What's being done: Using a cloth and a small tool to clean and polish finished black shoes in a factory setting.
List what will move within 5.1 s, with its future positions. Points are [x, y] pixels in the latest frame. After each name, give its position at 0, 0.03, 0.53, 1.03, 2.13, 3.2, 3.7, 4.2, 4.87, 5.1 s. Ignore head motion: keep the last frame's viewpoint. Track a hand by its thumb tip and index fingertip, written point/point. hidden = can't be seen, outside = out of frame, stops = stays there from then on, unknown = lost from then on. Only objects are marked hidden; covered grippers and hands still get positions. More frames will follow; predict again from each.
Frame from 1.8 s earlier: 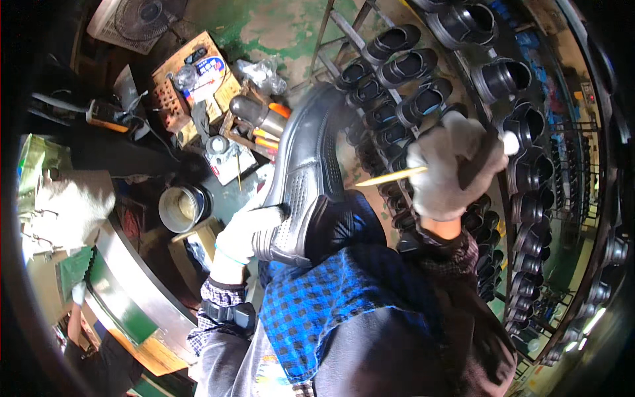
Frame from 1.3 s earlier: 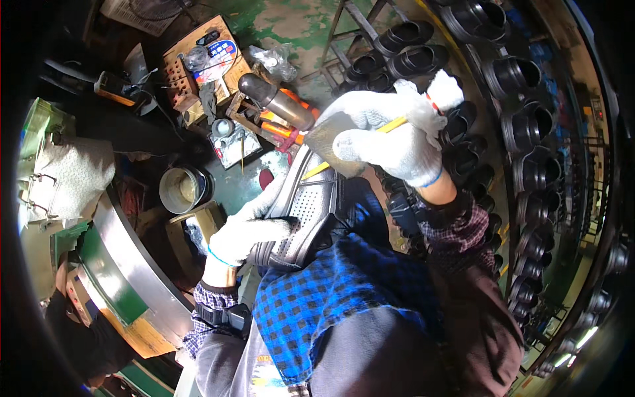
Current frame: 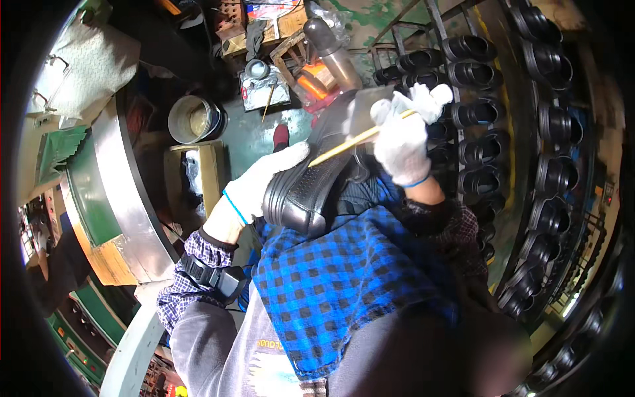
black slip-on shoe: [319, 169] [319, 168] [298, 144] [293, 129] [304, 123] [291, 132] [272, 150] [304, 109] [352, 80] [474, 62]
wooden stick tool with white cloth and gray pad: [387, 123] [388, 118] [370, 189] [415, 138] [399, 82] [429, 58] [315, 109] [498, 94] [517, 124] [462, 203]
left hand: [300, 146]/[322, 154] [300, 147]/[322, 156] [274, 117]/[313, 126] [263, 125]/[312, 119] [276, 131]/[335, 130] [260, 139]/[316, 131] [260, 132]/[317, 125] [275, 161]/[264, 131] [297, 105]/[310, 78] [396, 41]/[416, 50]
right hand: [371, 113]/[375, 105] [377, 110]/[382, 100] [322, 197]/[308, 165] [421, 126]/[398, 120] [370, 93]/[379, 87] [382, 75]/[395, 69] [310, 146]/[300, 132] [467, 73]/[490, 59] [482, 147]/[482, 114] [463, 214]/[454, 184]

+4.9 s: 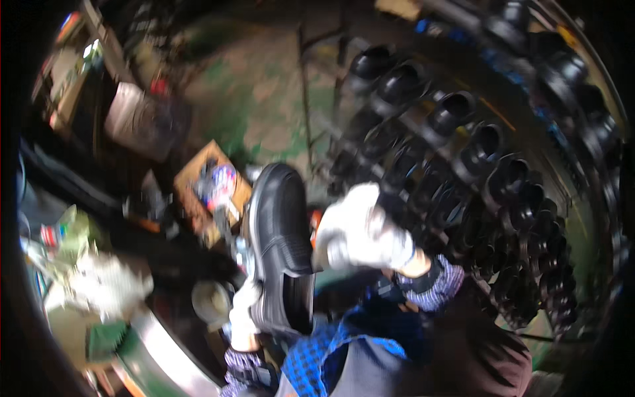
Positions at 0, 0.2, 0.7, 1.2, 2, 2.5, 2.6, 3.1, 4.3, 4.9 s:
black slip-on shoe: [280, 248] [313, 201] outside outside outside hidden hidden hidden hidden hidden
black slip-on shoe: [508, 24] [508, 24] [508, 24] [508, 24] [471, 100] [307, 224] [309, 232] [311, 268] [310, 281] [304, 284]
wooden stick tool with white cloth and gray pad: [352, 220] [341, 296] outside outside [569, 274] [355, 249] [355, 258] [356, 205] [329, 227] [329, 232]
left hand: [256, 285]/[258, 262] [272, 225]/[291, 212] outside [85, 87]/[87, 67] [124, 151]/[114, 135] [300, 263]/[302, 249] [292, 269]/[296, 253] [282, 329]/[279, 292] [276, 290]/[290, 277] [278, 285]/[292, 268]
right hand: [331, 261]/[323, 241] [338, 304]/[332, 289] outside outside [515, 227]/[557, 200] [334, 270]/[337, 253] [331, 286]/[336, 263] [382, 173]/[351, 196] [339, 192]/[320, 221] [326, 219]/[309, 214]

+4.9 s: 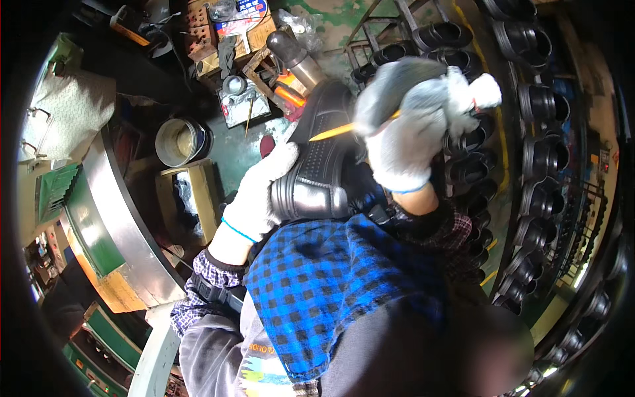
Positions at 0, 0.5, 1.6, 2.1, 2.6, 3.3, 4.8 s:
black slip-on shoe: [317, 159] [297, 125] [300, 112] [301, 181] [308, 201] [305, 215] [305, 200]
wooden stick tool with white cloth and gray pad: [412, 109] [402, 172] [310, 161] [359, 172] [334, 156] [317, 181] [327, 142]
left hand: [292, 147]/[314, 130] [245, 118]/[294, 112] [249, 153]/[305, 129] [273, 170]/[297, 151] [298, 221]/[308, 194] [289, 229]/[301, 202] [281, 240]/[295, 215]
right hand: [425, 91]/[394, 71] [385, 177]/[357, 164] [312, 152]/[317, 138] [355, 185]/[360, 163] [333, 169]/[334, 157] [311, 188]/[317, 175] [337, 148]/[343, 144]

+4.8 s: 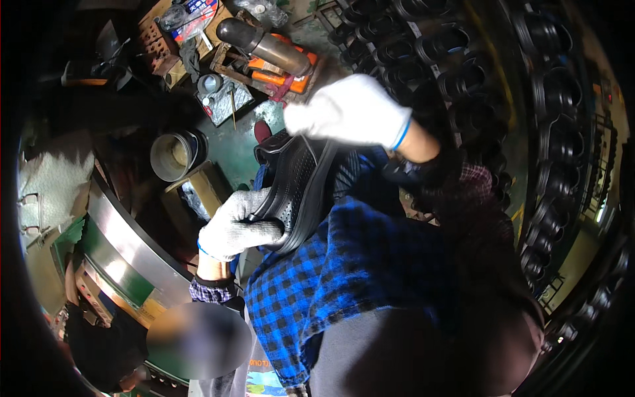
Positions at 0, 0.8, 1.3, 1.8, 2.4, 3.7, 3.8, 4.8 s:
black slip-on shoe: [298, 189] [312, 149] [318, 165] [314, 171] [302, 175] hidden hidden hidden
wooden stick tool with white cloth and gray pad: [306, 121] [392, 61] [418, 73] [434, 75] [465, 58] [470, 180] [471, 180] [530, 178]
left hand: [278, 240]/[288, 210] [232, 203]/[226, 154] [265, 247]/[258, 157] [243, 225]/[230, 198] [234, 227]/[243, 176] unknown
right hand: [318, 125]/[324, 119] [377, 66]/[367, 64] [405, 85]/[395, 66] [428, 72]/[433, 57] [488, 40]/[460, 44] [455, 181]/[467, 166] [454, 183]/[461, 168] [528, 167]/[517, 154]

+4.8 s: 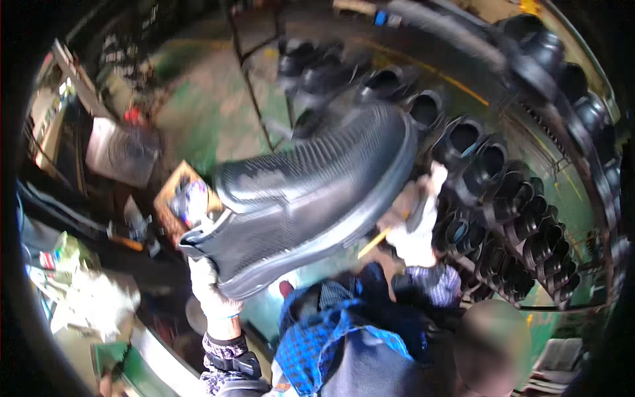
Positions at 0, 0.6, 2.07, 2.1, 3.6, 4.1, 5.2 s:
black slip-on shoe: [308, 198] [277, 309] [306, 255] [306, 252] [308, 253] [310, 259] [315, 266]
wooden stick tool with white cloth and gray pad: [415, 208] [306, 233] [324, 213] [324, 212] [343, 219] stops
left hand: [196, 259]/[203, 231] [234, 339]/[235, 323] [296, 280]/[266, 273] [296, 277]/[266, 270] [282, 263]/[280, 259] [281, 279]/[274, 268] [270, 269]/[275, 264]
right hand: [399, 205]/[393, 203] [296, 230]/[285, 240] [316, 219]/[320, 218] [315, 217]/[319, 216] [336, 217]/[333, 218] stops

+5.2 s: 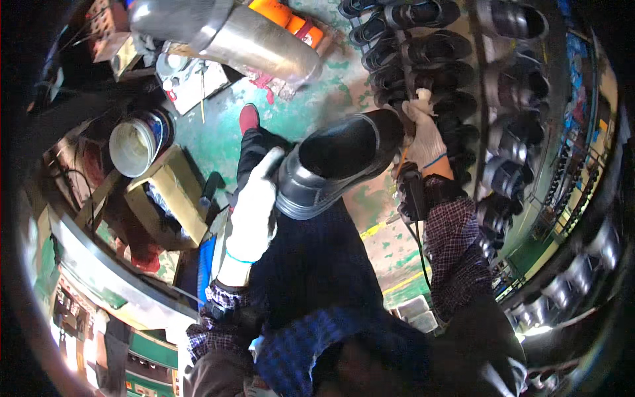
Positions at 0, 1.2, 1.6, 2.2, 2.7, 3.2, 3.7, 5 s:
black slip-on shoe: [337, 161] [344, 340] [331, 331] [262, 356] [264, 341] hidden hidden hidden
wooden stick tool with white cloth and gray pad: [415, 117] hidden hidden hidden hidden [541, 316] [503, 312] [509, 284]
left hand: [275, 184]/[279, 153] outside/[283, 359] outside/[254, 344] outside outside unknown

